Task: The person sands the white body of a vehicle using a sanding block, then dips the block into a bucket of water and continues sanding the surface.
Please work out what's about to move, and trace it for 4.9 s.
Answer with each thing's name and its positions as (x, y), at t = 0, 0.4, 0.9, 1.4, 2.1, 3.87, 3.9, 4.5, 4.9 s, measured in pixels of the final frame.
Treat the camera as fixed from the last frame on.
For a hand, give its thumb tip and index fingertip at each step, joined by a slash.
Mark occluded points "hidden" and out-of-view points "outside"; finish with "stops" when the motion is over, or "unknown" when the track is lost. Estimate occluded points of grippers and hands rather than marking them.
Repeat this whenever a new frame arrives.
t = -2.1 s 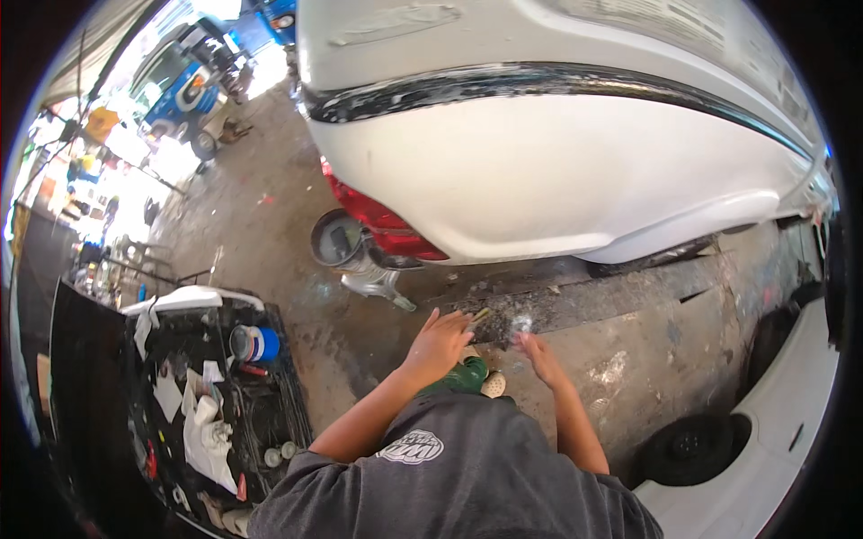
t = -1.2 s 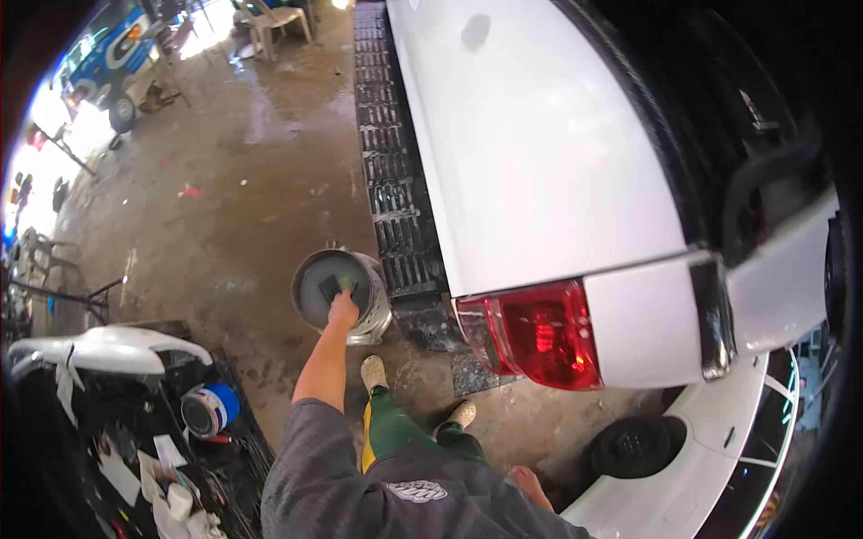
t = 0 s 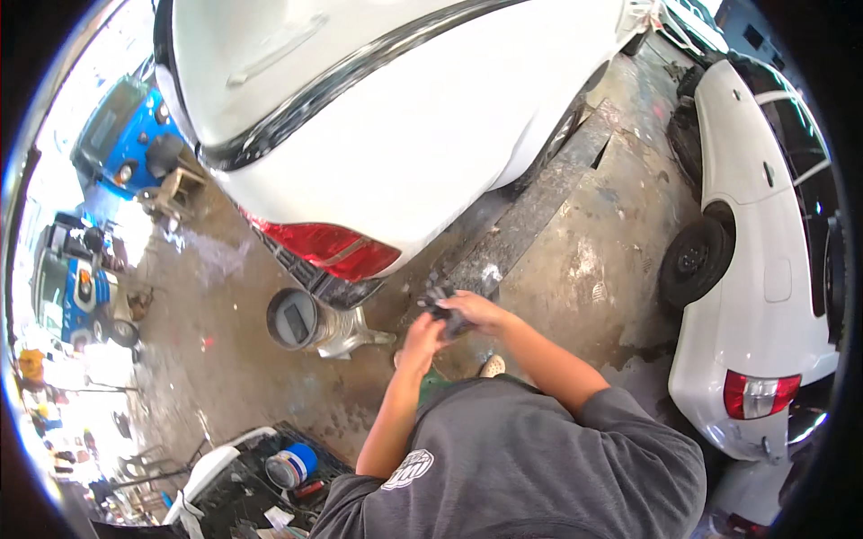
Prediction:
sanding block wrapped in dark sandpaper: (444, 313) (607, 338) (503, 203) (369, 19) (354, 23) (386, 9) (399, 20) (352, 240) (196, 242)
left hand: (438, 323)/(442, 316) (466, 318)/(465, 307) (356, 260)/(355, 245) (319, 240)/(330, 232) (316, 245)/(326, 239) (318, 245)/(326, 238) (317, 245)/(325, 238) (382, 299)/(365, 250) (189, 221)/(181, 202)
right hand: (439, 301)/(431, 304) (593, 342)/(587, 332) (489, 209)/(493, 212) (348, 20)/(372, 39) (336, 21)/(358, 37) (363, 19)/(382, 34) (373, 24)/(388, 39) (370, 230)/(370, 229) (412, 300)/(411, 297)

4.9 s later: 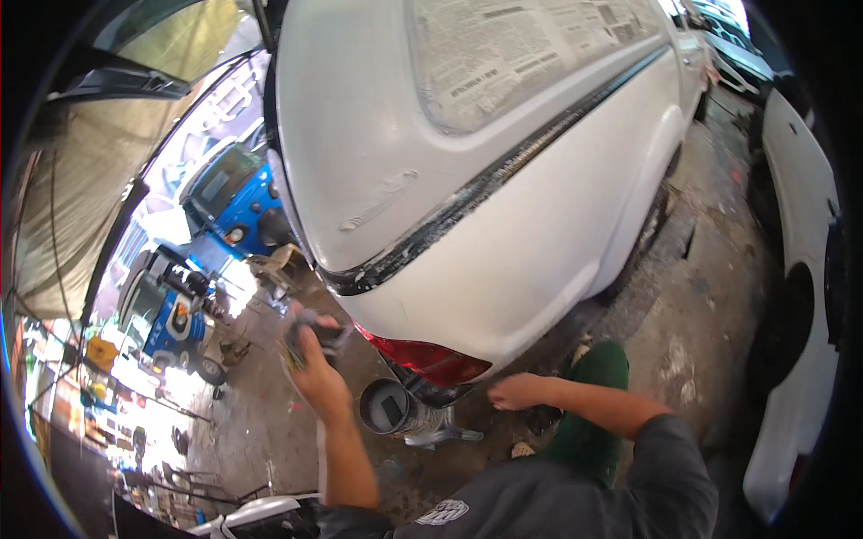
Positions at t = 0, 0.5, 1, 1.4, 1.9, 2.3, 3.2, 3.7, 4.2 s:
sanding block wrapped in dark sandpaper: (313, 341) (336, 209) (321, 224) (343, 193) (343, 189) (360, 181) (391, 158) (397, 160) (399, 164)
left hand: (309, 325)/(301, 306) (352, 202)/(333, 191) (348, 211)/(317, 206) (371, 188)/(341, 178) (373, 188)/(344, 178) (383, 181)/(355, 164) (398, 165)/(381, 148) (395, 161)/(402, 147) (402, 162)/(398, 151)

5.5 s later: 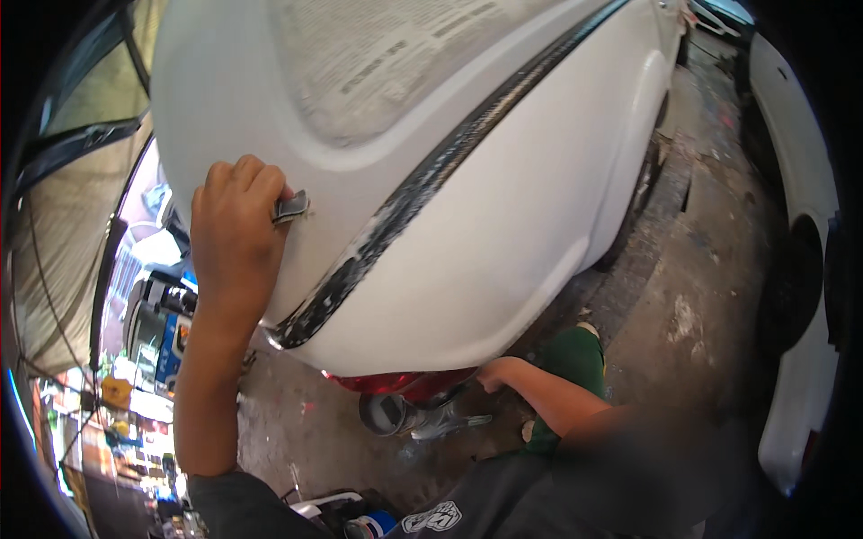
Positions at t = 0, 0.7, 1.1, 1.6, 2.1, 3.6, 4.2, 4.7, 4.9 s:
sanding block wrapped in dark sandpaper: (289, 206) (263, 255) (272, 248) (250, 281) (384, 442) (237, 289) (235, 300) (248, 254) (253, 247)
left hand: (277, 221)/(269, 213) (274, 247)/(254, 250) (278, 244)/(261, 244) (253, 271)/(238, 273) (402, 427)/(386, 432) (254, 277)/(233, 279) (252, 284)/(219, 282) (268, 254)/(230, 239) (270, 249)/(233, 233)
right hand: (488, 393)/(484, 391) (491, 399)/(488, 397) (492, 401)/(490, 399) (480, 411)/(479, 408) (325, 250)/(297, 236) (458, 428)/(451, 426) (485, 411)/(478, 409) (482, 410)/(474, 409) (480, 407)/(473, 405)

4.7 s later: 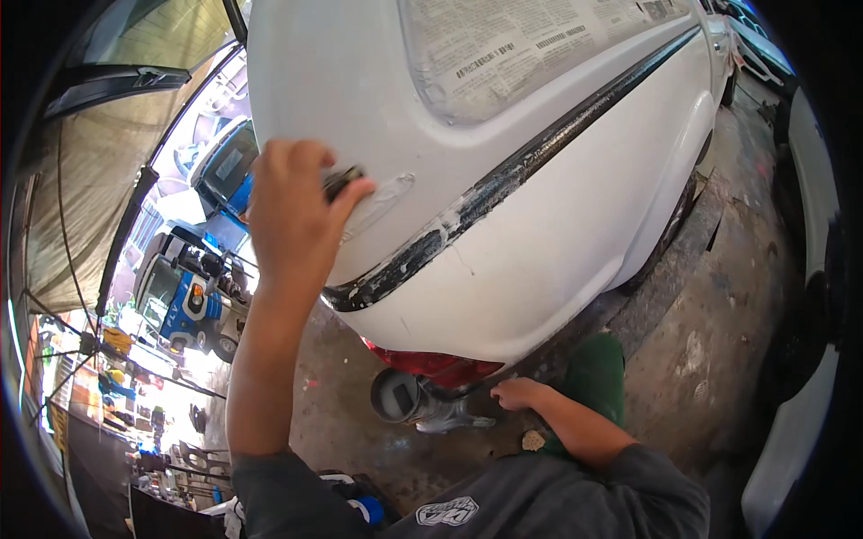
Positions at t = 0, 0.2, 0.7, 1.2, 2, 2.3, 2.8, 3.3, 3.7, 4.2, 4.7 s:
sanding block wrapped in dark sandpaper: (341, 182) (349, 175) (351, 172) (345, 168) (305, 202) (308, 144) (389, 380) (406, 390) (407, 390) (397, 398) (379, 407)
left hand: (362, 188)/(326, 161) (365, 183)/(332, 155) (371, 176)/(343, 151) (359, 180)/(315, 163) (336, 199)/(291, 193) (328, 147)/(279, 148) (410, 366)/(380, 370) (424, 381)/(399, 383) (423, 383)/(401, 386) (410, 391)/(392, 393) (383, 402)/(378, 401)
right hand: (502, 401)/(494, 399) (501, 397)/(493, 395) (498, 397)/(489, 394) (502, 396)/(495, 393) (474, 409)/(470, 405) (420, 267)/(410, 213) (335, 217)/(281, 106) (397, 169)/(378, 38) (422, 166)/(460, 48) (423, 165)/(496, 70) (441, 186)/(500, 88)

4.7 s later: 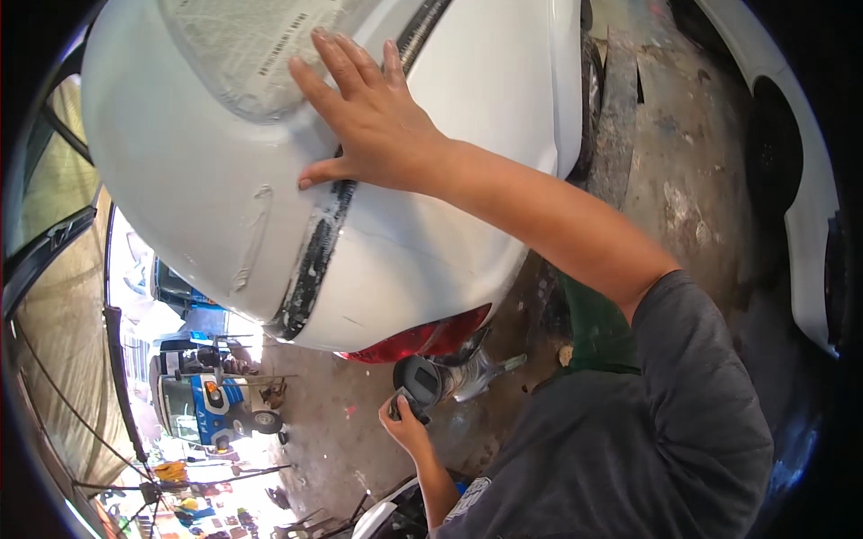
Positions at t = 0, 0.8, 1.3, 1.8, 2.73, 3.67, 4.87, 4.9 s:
sanding block wrapped in dark sandpaper: (399, 404) (425, 380) (449, 381) (492, 366) (684, 292) (302, 150) (276, 161) (264, 156)
left hand: (399, 398)/(395, 399) (429, 372)/(426, 368) (445, 363)/(445, 362) (488, 363)/(493, 360) (501, 175)/(504, 156) (134, 104)/(79, 103) (123, 115)/(68, 115) (123, 113)/(67, 115)
right hand: (306, 182)/(301, 63) (691, 399)/(695, 382) (722, 383)/(729, 374) (541, 348)/(520, 321) (683, 293)/(681, 286) (289, 172)/(327, 155) (260, 176)/(296, 154) (255, 174)/(291, 150)

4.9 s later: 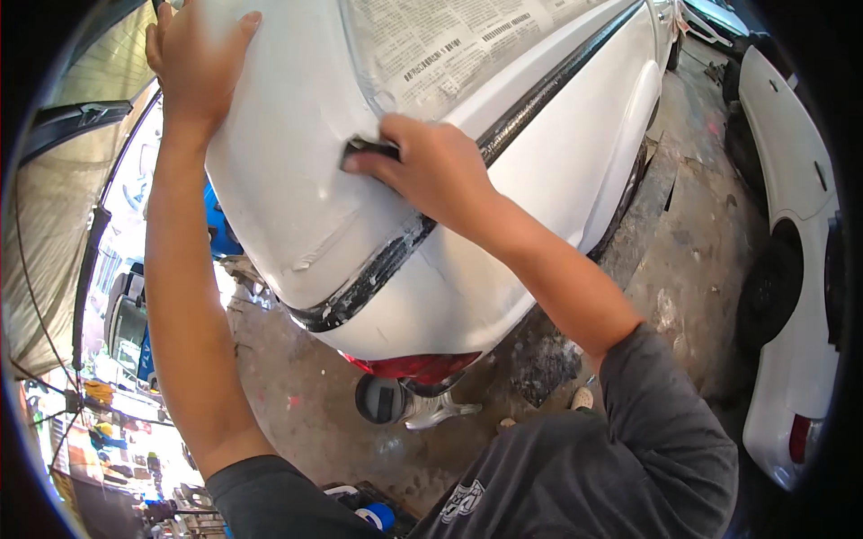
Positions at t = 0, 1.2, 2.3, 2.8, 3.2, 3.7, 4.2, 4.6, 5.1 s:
sanding block wrapped in dark sandpaper: (369, 152) (394, 157) (345, 161) (276, 221) (391, 157) (503, 189) (519, 321) (429, 220) (399, 241)
left hand: (241, 28)/outside (241, 26)/outside (235, 31)/(172, 1) (239, 28)/(174, 1) (236, 26)/(169, 1) (254, 47)/(188, 17) (542, 347)/(512, 299) (429, 261)/(413, 198) (411, 268)/(394, 220)
right hand: (357, 166)/(394, 159) (371, 179)/(412, 134) (335, 192)/(347, 139) (301, 221)/(295, 171) (371, 175)/(410, 133) (499, 200)/(517, 196) (530, 329)/(513, 307) (584, 308)/(573, 288) (589, 309)/(582, 290)

